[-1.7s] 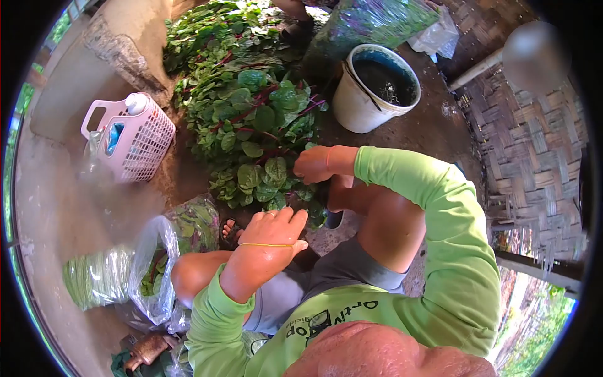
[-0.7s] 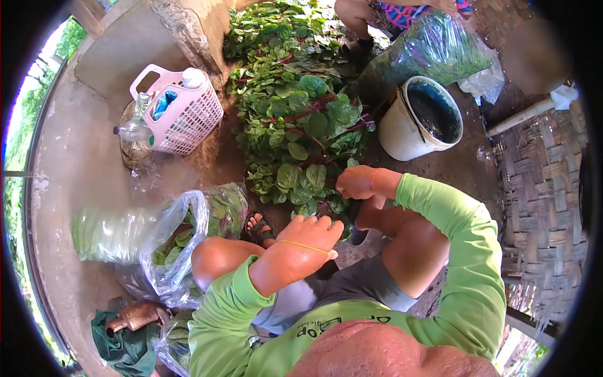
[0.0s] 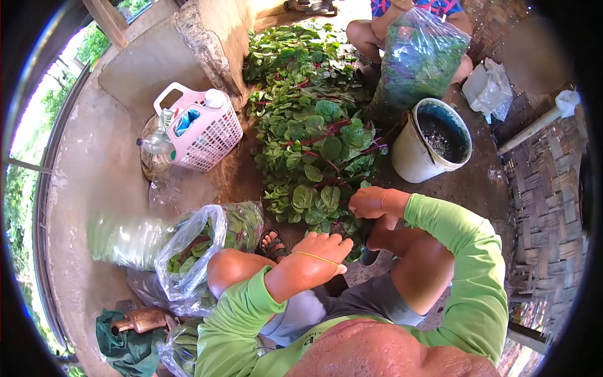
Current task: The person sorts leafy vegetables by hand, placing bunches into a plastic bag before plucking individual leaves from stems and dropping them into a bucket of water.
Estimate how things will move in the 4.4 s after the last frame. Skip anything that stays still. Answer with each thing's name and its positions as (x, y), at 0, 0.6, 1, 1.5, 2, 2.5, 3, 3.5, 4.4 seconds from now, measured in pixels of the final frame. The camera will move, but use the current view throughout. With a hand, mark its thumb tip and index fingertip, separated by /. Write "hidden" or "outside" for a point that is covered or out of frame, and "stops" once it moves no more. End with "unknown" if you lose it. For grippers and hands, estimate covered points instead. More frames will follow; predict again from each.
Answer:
left hand: (340, 270)/(345, 247) (340, 270)/(344, 248) (340, 270)/(344, 246) (337, 260)/(343, 250) (362, 254)/(367, 245) (360, 262)/(387, 234) (355, 248)/(383, 229) (366, 256)/(369, 246) (357, 241)/(380, 224)

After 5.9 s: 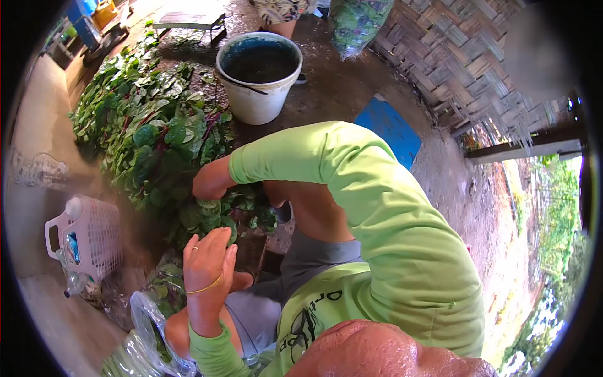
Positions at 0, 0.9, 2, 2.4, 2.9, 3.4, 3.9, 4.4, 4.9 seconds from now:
left hand: (234, 249)/(229, 232) (244, 226)/(241, 210) (252, 226)/(248, 208) (253, 227)/(244, 210) (240, 233)/(231, 215) (242, 241)/(229, 223) (249, 243)/(245, 240) (256, 223)/(253, 225) (216, 199)/(216, 196)
right hand: (214, 196)/(211, 193) (198, 171)/(196, 167) (187, 157)/(185, 150) (188, 155)/(186, 149) (192, 170)/(191, 166) (229, 212)/(224, 206) (235, 214)/(233, 211) (239, 206)/(239, 202) (184, 164)/(187, 161)

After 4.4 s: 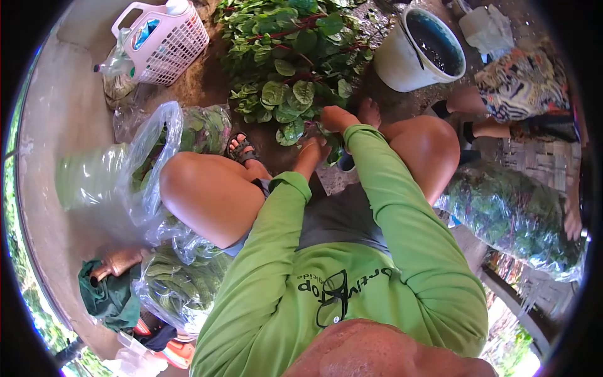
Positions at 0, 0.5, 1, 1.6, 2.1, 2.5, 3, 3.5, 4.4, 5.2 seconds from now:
open clear plastic bag of leafy greens: (168, 151) (168, 151) (144, 170) (159, 150) (169, 157) stops
red-stemmed leafy spinach sprig: hidden hidden hidden hidden (304, 34) (304, 34) (295, 35) (276, 28) (286, 69) (293, 83)
left hand: (326, 148)/(321, 147) (320, 98)/(321, 96) (206, 149)/(195, 131) (116, 165)/(101, 157) (316, 73)/(317, 70) (297, 67)/(299, 67) (297, 66)/(298, 65) (295, 52)/(299, 54) (302, 78)/(309, 83) (299, 87)/(302, 87)
right hand: (326, 123)/(328, 120) (320, 50)/(323, 51) (151, 110)/(143, 103) (152, 89)/(146, 81) (338, 11)/(340, 13) (318, 14)/(323, 11) (317, 30)/(326, 21) (307, 33)/(299, 20) (300, 48)/(297, 46) (311, 78)/(312, 75)

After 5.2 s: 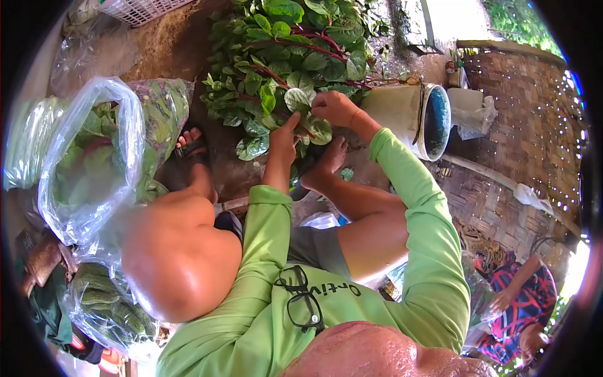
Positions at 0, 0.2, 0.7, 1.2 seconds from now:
left hand: (296, 115)/(297, 114) (299, 116)/(299, 115) (296, 116)/(298, 116) (274, 114)/(297, 105)
right hand: (314, 111)/(315, 106) (312, 111)/(314, 106) (319, 96)/(320, 87) (310, 125)/(305, 115)

